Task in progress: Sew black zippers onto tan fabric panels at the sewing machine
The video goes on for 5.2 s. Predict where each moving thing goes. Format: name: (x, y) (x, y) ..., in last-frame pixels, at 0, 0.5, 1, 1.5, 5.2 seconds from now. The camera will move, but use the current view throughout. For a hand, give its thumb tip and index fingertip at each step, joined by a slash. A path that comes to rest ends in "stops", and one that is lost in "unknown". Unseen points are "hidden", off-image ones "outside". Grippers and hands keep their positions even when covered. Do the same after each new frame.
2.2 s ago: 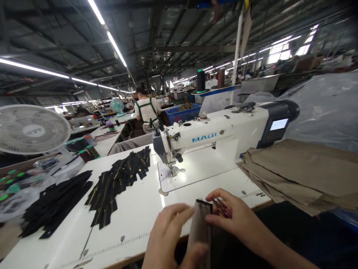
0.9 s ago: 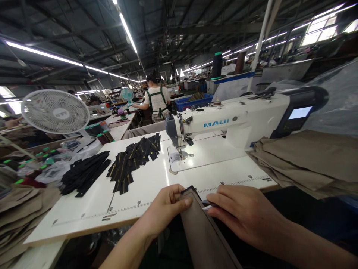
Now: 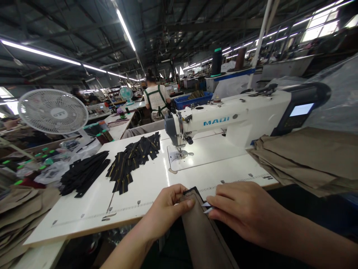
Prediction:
tan fabric panel with black zipper: (205, 238) (202, 236) (200, 236) (184, 225) (197, 225)
pink thread snips: (209, 206) (217, 197) (233, 212) (246, 208) (242, 218)
left hand: (201, 203)/(197, 202) (203, 205)/(197, 204) (184, 190)/(180, 192) (166, 183)/(163, 181) (195, 206)/(197, 209)
right hand: (212, 209)/(209, 207) (202, 210)/(214, 214) (227, 229)/(214, 210) (228, 209)/(234, 225) (210, 218)/(206, 202)

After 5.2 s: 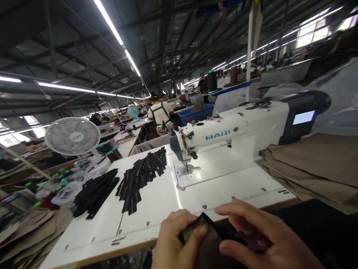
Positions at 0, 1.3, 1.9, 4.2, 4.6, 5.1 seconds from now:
tan fabric panel with black zipper: (208, 248) (204, 251) hidden outside outside outside
pink thread snips: (253, 239) (237, 227) hidden (210, 257) (212, 233) (188, 260)
left hand: (204, 226)/(207, 229) (193, 228)/(199, 236) unknown
right hand: (220, 240)/(214, 222) (210, 220)/(212, 226) unknown

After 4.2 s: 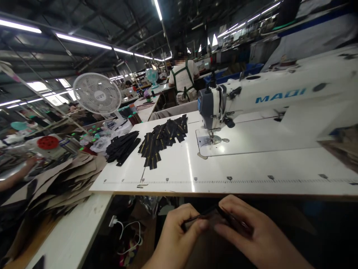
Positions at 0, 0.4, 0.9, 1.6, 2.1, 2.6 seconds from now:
tan fabric panel with black zipper: (210, 247) (209, 238) (202, 242) (200, 243) (205, 246) (211, 245)
pink thread snips: (235, 221) (238, 201) (210, 217) (211, 217) (215, 209) (216, 212)
left hand: (208, 219)/(201, 235) (202, 218)/(200, 234) (199, 212)/(200, 229) (198, 211)/(200, 228) (200, 211)/(203, 221) (204, 219)/(210, 216)
right hand: (216, 223)/(218, 226) (219, 203)/(224, 211) (214, 222)/(203, 201) (211, 221)/(203, 203) (215, 201)/(204, 203) (200, 220)/(205, 216)

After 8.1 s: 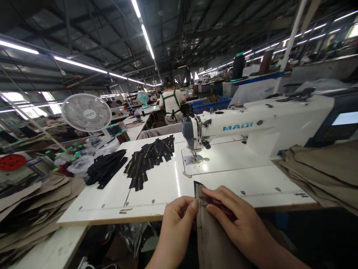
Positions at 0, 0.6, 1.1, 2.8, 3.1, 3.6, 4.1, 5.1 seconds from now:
tan fabric panel with black zipper: (213, 239) (206, 236) (208, 241) hidden (205, 241) (203, 245) (209, 251) (210, 252)
pink thread snips: (211, 201) (220, 197) (208, 201) (225, 189) (214, 209) (211, 214) (206, 217) (208, 221)
left hand: (204, 200)/(205, 214) (198, 204)/(198, 216) (196, 209)/(199, 205) unknown
right hand: (211, 205)/(203, 193) (220, 186)/(205, 194) (211, 203)/(201, 189) (220, 188)/(211, 191) (206, 210)/(204, 218) (211, 219)/(202, 203) (208, 221)/(205, 214) (207, 224)/(204, 218)

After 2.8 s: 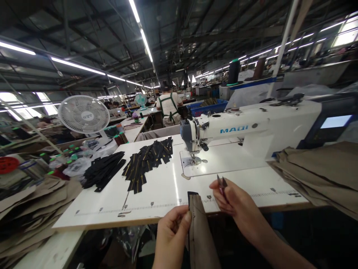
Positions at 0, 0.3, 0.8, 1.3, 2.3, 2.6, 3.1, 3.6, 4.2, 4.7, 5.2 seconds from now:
tan fabric panel with black zipper: hidden (205, 241) (202, 245) (208, 251) (209, 252) (211, 249) (210, 250) stops
pink thread snips: (223, 190) (213, 210) (210, 214) (205, 218) (207, 221) (210, 217) (206, 215) (205, 216) (205, 214) (205, 219) (205, 218)
right hand: (218, 189)/(210, 192) (204, 211)/(203, 218) (210, 219)/(201, 204) (207, 221)/(204, 214) (206, 224)/(203, 219) (212, 220)/(205, 210) (211, 218)/(205, 208) (210, 219)/(204, 210) stops

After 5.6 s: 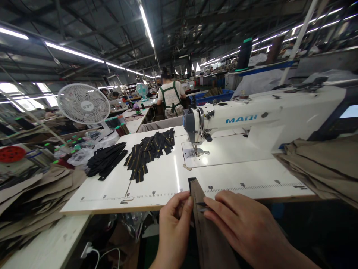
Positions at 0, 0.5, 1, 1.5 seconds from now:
pink thread snips: (206, 207) (205, 207) (206, 207) (223, 206)

